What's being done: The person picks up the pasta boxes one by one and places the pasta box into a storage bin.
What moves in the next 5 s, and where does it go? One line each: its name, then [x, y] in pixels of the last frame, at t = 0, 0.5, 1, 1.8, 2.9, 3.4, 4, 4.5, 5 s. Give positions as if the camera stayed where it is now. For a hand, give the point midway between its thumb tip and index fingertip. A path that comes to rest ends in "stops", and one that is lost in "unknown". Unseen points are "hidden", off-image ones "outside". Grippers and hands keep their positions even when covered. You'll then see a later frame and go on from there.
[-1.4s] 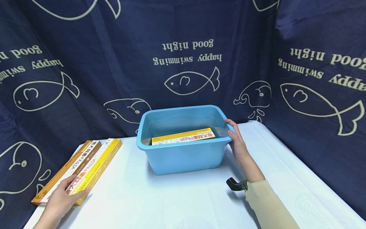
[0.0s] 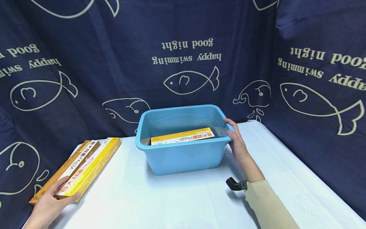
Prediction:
yellow and white pasta box: [93, 165] [91, 162] [89, 162] [87, 161] [86, 151] [90, 144] [95, 137] [103, 132] [114, 128]
left hand: [72, 186] [67, 180] [63, 179] [58, 178] [50, 171] [53, 167] [57, 159] [64, 151] [77, 143]

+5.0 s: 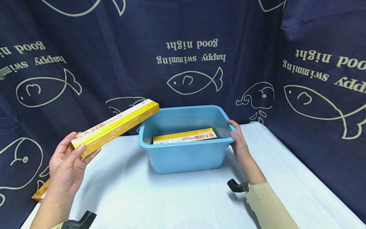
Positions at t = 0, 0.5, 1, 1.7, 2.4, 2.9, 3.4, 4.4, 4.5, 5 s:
yellow and white pasta box: [118, 126] [130, 123] [139, 122] [152, 123] [160, 125] [166, 125] [171, 125] [180, 125] stops
left hand: [80, 140] [93, 134] [104, 131] [118, 125] [128, 121] [137, 118] [145, 116] [157, 117] stops

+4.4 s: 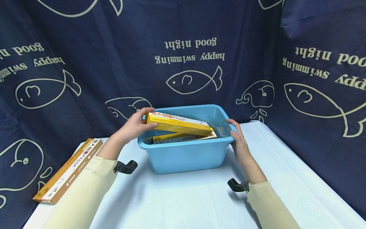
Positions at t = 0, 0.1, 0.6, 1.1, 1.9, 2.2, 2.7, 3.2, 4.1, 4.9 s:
yellow and white pasta box: [179, 125] [180, 125] [181, 124] [183, 124] [185, 131] stops
left hand: [156, 117] [157, 117] [157, 116] [157, 117] [155, 116] [154, 115] [152, 114] [147, 118] [135, 125] [109, 134]

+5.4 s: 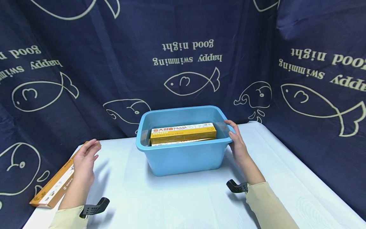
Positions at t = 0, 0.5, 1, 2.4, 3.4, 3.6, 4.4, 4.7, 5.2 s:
left hand: [96, 143] [83, 151] [74, 158] [51, 181] [48, 191] [48, 192] [50, 187] [49, 184] [47, 181]

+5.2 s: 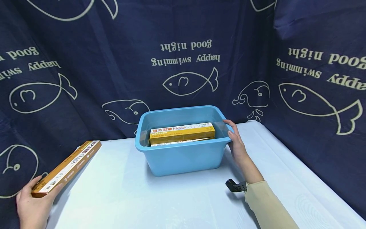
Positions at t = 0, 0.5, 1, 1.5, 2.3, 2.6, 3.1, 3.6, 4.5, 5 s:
brown and white pasta box: [68, 167] [68, 166] [67, 166] [67, 167] [70, 159] [73, 153] [81, 143] [86, 138] [102, 128] [114, 126]
left hand: [46, 182] [45, 182] [39, 182] [39, 181] [43, 175] [44, 171] [52, 162] [56, 157] [67, 145] [79, 141]

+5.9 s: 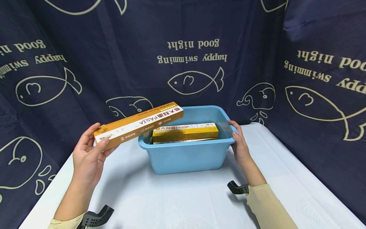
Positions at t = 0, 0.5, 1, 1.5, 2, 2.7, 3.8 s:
brown and white pasta box: [140, 125] [150, 128] [160, 132] [166, 133] [168, 134] [172, 135] [184, 136]
left hand: [104, 132] [113, 129] [123, 128] [132, 126] [138, 124] [144, 124] [159, 131]

